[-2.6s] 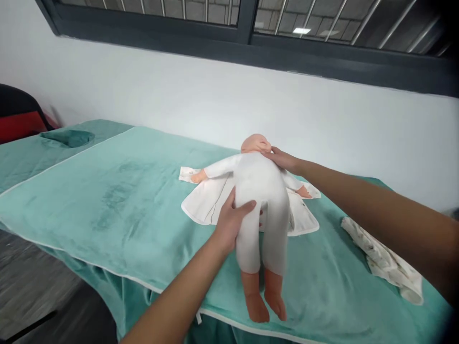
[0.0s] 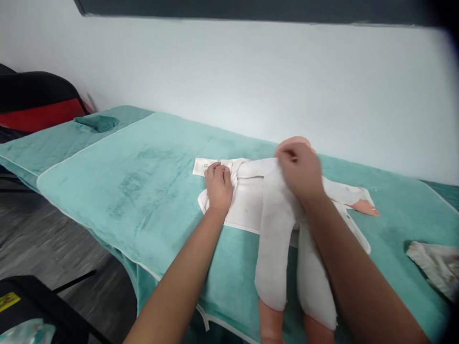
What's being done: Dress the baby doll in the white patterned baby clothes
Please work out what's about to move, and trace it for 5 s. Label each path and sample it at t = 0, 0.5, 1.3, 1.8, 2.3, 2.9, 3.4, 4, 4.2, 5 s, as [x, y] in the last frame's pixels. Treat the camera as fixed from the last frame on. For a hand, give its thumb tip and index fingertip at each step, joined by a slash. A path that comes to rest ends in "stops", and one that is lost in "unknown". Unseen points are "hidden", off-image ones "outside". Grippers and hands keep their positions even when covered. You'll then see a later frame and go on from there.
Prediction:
baby doll: [283, 203] [288, 196] [272, 217] [257, 206] [266, 202] [264, 209] [260, 213] [254, 178] [256, 182] [262, 204]
white patterned baby shirt: [247, 203] [244, 200] [325, 223] [306, 210] [317, 215] [305, 210] [305, 210] [340, 207] [350, 205] [271, 187]
left hand: [227, 169]/[230, 170] [230, 173]/[228, 165] [298, 181]/[307, 182] [246, 224]/[242, 232] [281, 204]/[282, 193] [314, 175]/[321, 167] [305, 170]/[312, 168] [302, 176]/[303, 161] unknown
right hand: [282, 157]/[276, 156] [320, 178]/[319, 172] [300, 187]/[297, 172] [332, 184]/[334, 183] [366, 187]/[365, 183] [318, 187]/[323, 179] [333, 180]/[337, 184] [366, 168]/[346, 161] [353, 185]/[335, 159] [287, 205]/[298, 218]

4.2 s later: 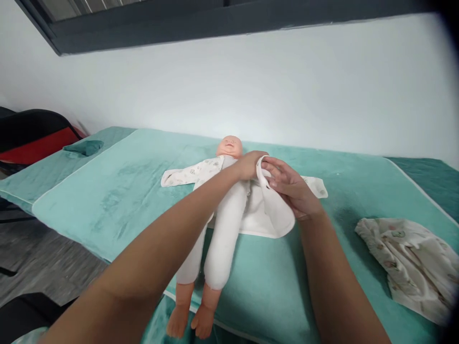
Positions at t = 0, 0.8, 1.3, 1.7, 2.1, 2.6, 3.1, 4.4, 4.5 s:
baby doll: [222, 185] [223, 205] stops
white patterned baby shirt: [258, 201] [225, 190] [223, 194] [221, 195] [222, 194] [207, 198] [218, 195] [220, 201] [220, 201]
right hand: [272, 182]/[266, 160] [229, 205]/[241, 215] [246, 192]/[242, 187] [231, 197]/[226, 179] [229, 167]/[232, 171] [229, 222]/[237, 214] [253, 237]/[252, 238] [264, 242]/[260, 241] [260, 241]/[257, 240]

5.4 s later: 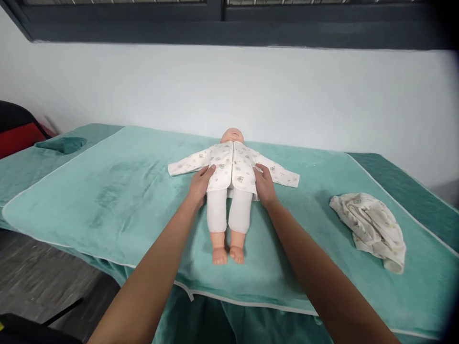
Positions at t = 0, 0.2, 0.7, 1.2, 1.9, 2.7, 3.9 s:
white patterned baby pants: [372, 226] [372, 226] [372, 226] [372, 226] [311, 230] outside outside
left hand: [216, 166]/[218, 166] [213, 162]/[216, 164] [207, 169]/[207, 169] unknown
right hand: [254, 168]/[254, 165] [254, 163]/[255, 161] [257, 169]/[259, 167] [270, 191]/[269, 188] [323, 227]/[315, 219] unknown

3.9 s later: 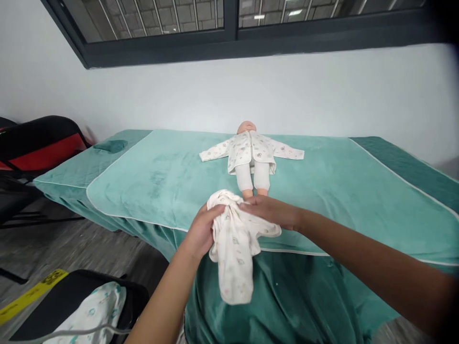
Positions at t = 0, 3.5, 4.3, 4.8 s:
baby doll: [250, 158] [255, 143] [256, 150] [257, 154]
white patterned baby pants: [234, 239] [269, 175] [273, 176] [275, 184]
left hand: [231, 206]/[232, 201] [262, 154]/[264, 149] [269, 159]/[266, 158] [282, 169]/[278, 169]
right hand: [237, 209]/[238, 220] [278, 174]/[271, 171] unknown

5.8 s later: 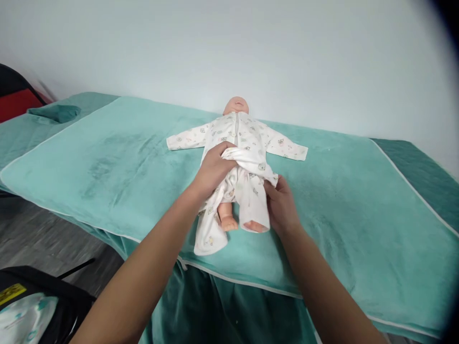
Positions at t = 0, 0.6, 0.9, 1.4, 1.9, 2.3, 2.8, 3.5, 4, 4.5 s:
white patterned baby pants: [240, 191] [229, 190] [220, 196] [228, 203] [225, 209] [232, 197] [236, 190] [242, 216] [245, 233] [243, 236]
left hand: [239, 162]/[240, 156] [210, 164]/[214, 159] [209, 171]/[213, 159] [219, 178]/[222, 158] [210, 164]/[210, 155] [225, 171]/[219, 155] [230, 165]/[229, 161] [225, 193]/[228, 185] [218, 234]/[215, 233] [214, 232]/[211, 224]
right hand: [261, 181]/[266, 177] [258, 168]/[257, 159] [216, 181]/[217, 178] [227, 160]/[234, 161] [219, 192]/[217, 188] [221, 161]/[218, 164] [229, 161]/[221, 158] [227, 192]/[224, 190] [231, 205]/[237, 204] [229, 203]/[236, 201]

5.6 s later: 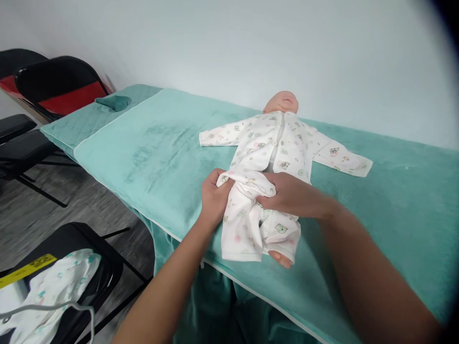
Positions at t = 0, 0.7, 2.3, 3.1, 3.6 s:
white patterned baby shirt: [276, 143] [276, 143] [318, 152] [340, 128] [340, 128]
white patterned baby pants: [251, 215] [254, 203] [258, 210] [260, 206] [273, 199]
left hand: [234, 177]/[229, 184] [236, 149]/[230, 167] [224, 162]/[221, 159] [240, 181]/[239, 178] [256, 168]/[253, 175]
right hand: [260, 199]/[253, 195] [260, 180]/[262, 179] unknown

